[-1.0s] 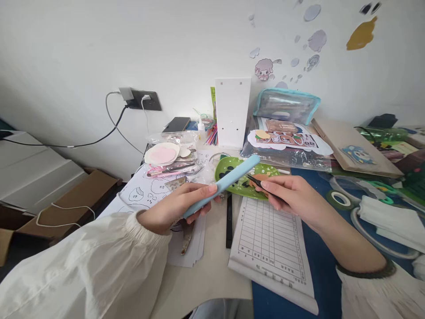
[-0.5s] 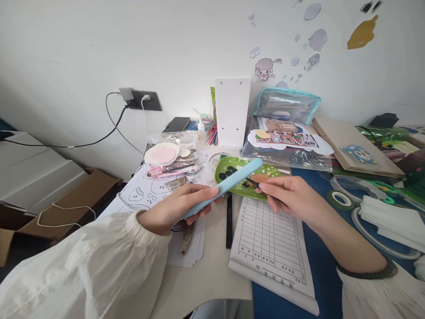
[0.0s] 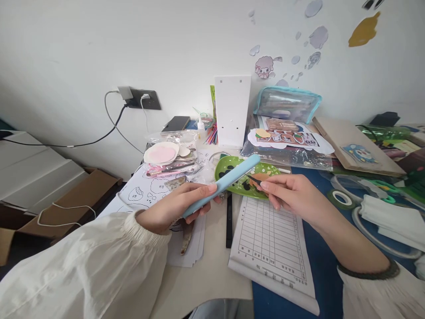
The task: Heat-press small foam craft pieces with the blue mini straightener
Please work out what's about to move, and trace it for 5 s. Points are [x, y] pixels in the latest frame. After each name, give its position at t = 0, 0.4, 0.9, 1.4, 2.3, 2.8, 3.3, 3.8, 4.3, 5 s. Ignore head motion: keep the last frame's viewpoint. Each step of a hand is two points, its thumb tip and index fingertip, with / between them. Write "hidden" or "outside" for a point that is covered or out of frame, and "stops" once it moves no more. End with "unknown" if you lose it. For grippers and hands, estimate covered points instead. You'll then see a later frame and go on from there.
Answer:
light blue mini hair straightener: [222, 184] [213, 176] [217, 180] [218, 180] [218, 182] [219, 183] [218, 183] [218, 182] [230, 195] [238, 197]
black tweezers: [263, 185] [271, 185] [269, 189] [269, 189] [269, 180] [255, 182] [260, 182] [262, 181] [286, 168] [313, 171]
left hand: [218, 184]/[220, 205] [210, 176]/[216, 196] [215, 179]/[215, 199] [215, 180]/[215, 199] [216, 179]/[217, 201] [216, 180]/[219, 203] [216, 181]/[219, 204] [215, 181]/[218, 203] [225, 200]/[217, 217] [225, 214]/[218, 201]
right hand: [262, 182]/[258, 192] [275, 186]/[268, 182] [273, 189]/[267, 188] [272, 189]/[265, 189] [271, 180]/[267, 185] [265, 185]/[255, 182] [260, 185]/[253, 181] [261, 183]/[256, 183] [268, 175]/[267, 183] [272, 195]/[269, 178]

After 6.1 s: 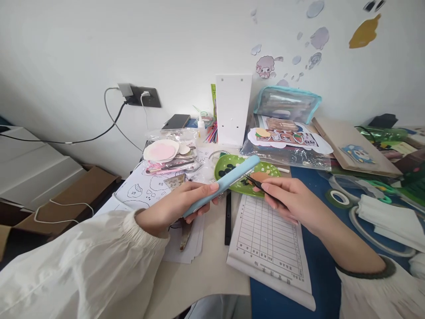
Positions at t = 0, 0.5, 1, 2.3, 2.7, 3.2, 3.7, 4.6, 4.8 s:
light blue mini hair straightener: [222, 184] [222, 185] [223, 186] [222, 193] [221, 192] [221, 188] [233, 195] [228, 186] [218, 179]
black tweezers: [264, 189] [265, 193] [264, 191] [273, 192] [274, 190] [283, 173] [289, 169] [289, 162] [281, 169]
left hand: [219, 183]/[215, 206] [221, 185]/[216, 207] [220, 187]/[216, 208] [216, 190]/[212, 215] [215, 190]/[213, 215] [214, 186]/[213, 212] [229, 205]/[217, 216] [222, 195]/[213, 208] [215, 180]/[212, 201]
right hand: [261, 183]/[259, 196] [260, 186]/[261, 202] [262, 187]/[259, 199] [269, 196]/[261, 197] [270, 193]/[257, 189] [279, 173]/[275, 180] [268, 181]/[274, 181] [278, 169]/[275, 172] [279, 167]/[277, 180]

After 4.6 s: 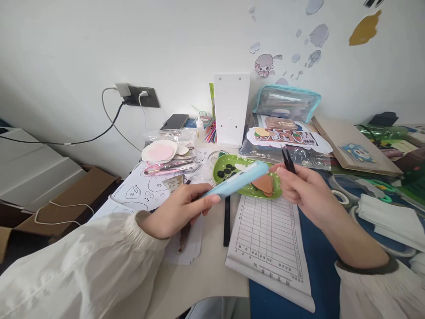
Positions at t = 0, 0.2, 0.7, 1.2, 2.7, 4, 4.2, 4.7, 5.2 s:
light blue mini hair straightener: [227, 187] [217, 181] [218, 185] [221, 187] [219, 186] [217, 184] [216, 184] [216, 188] [216, 191]
black tweezers: [289, 162] [281, 169] [267, 190] [264, 191] [268, 186] stops
left hand: [221, 197]/[212, 209] [213, 182]/[211, 202] [214, 183]/[212, 207] [216, 188]/[213, 208] [214, 186]/[213, 209] [212, 182]/[212, 206] [210, 182]/[209, 207] [210, 184]/[209, 209] [212, 187]/[208, 211]
right hand: [278, 170]/[274, 173] [279, 168]/[277, 181] [261, 184]/[259, 201] [261, 186]/[260, 205] [265, 188]/[263, 198] [270, 188]/[263, 180] [267, 190]/[263, 190] [269, 183]/[267, 203] [269, 181]/[268, 203]

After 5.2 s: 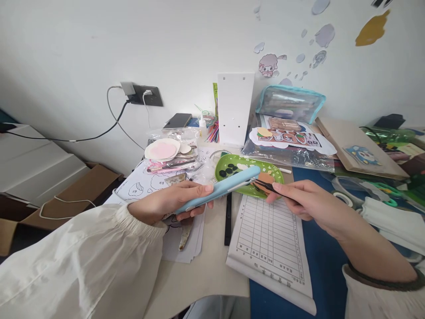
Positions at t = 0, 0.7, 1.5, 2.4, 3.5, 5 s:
light blue mini hair straightener: [218, 190] [215, 185] [219, 187] [238, 195] [235, 200] [222, 185]
black tweezers: [271, 188] [272, 186] [270, 184] [300, 170] [291, 171] [271, 185]
left hand: [214, 186]/[209, 210] [212, 181]/[208, 208] [215, 185]/[207, 209] [228, 210]/[218, 210] [229, 209]/[209, 220] [219, 185]/[218, 206]
right hand: [271, 181]/[269, 203] [273, 186]/[262, 182] [276, 187]/[265, 182] [273, 187]/[277, 181] [273, 181]/[276, 190] [272, 178]/[267, 195]

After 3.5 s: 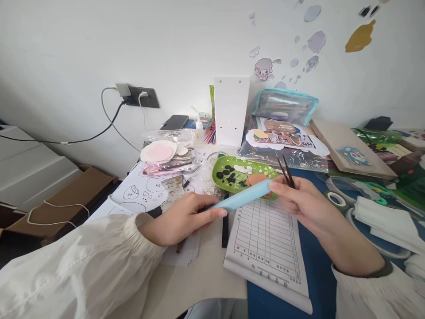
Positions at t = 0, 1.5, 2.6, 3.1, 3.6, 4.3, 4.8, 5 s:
light blue mini hair straightener: [232, 202] [219, 187] [208, 170] [216, 173] [214, 171] stops
black tweezers: [286, 172] [267, 186] [266, 186] [269, 195] [268, 184] [256, 177] stops
left hand: [226, 211]/[206, 223] [216, 187]/[215, 208] [208, 177]/[205, 190] [213, 182]/[205, 196] [212, 180]/[206, 193] stops
right hand: [269, 182]/[272, 190] [268, 179]/[263, 196] [270, 185]/[272, 203] [268, 193]/[273, 212] [269, 185]/[264, 193] [256, 178]/[253, 174] [254, 180]/[252, 176] [254, 181]/[251, 176]

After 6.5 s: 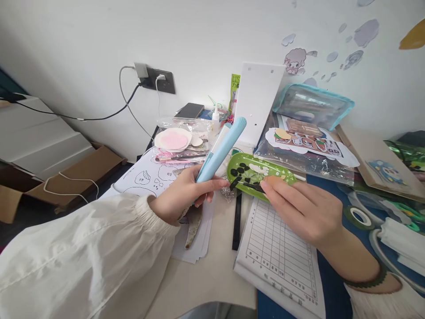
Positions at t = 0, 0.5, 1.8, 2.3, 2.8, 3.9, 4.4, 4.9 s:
light blue mini hair straightener: [218, 155] [222, 162] [228, 160] [230, 167] [239, 174] [233, 172] [226, 183] [228, 188]
black tweezers: [258, 187] [250, 190] [257, 197] [244, 228] [252, 227] [261, 204] [281, 183] [279, 187]
small black foam piece: [233, 185] [228, 194] [237, 190] [239, 196] [237, 200] [239, 202] [257, 175] [254, 178]
left hand: [231, 181]/[218, 184] [229, 194]/[219, 189] [239, 195]/[228, 187] [239, 199]/[224, 197] [237, 204]/[228, 193] [239, 204]/[223, 197] [232, 176]/[231, 201] [236, 181]/[229, 205]
right hand: [274, 192]/[263, 192] [269, 199]/[261, 197] [242, 202]/[245, 207] [249, 202]/[247, 201] [249, 213]/[247, 214] [250, 204]/[244, 199] [273, 185]/[269, 176] [268, 184]/[266, 179]

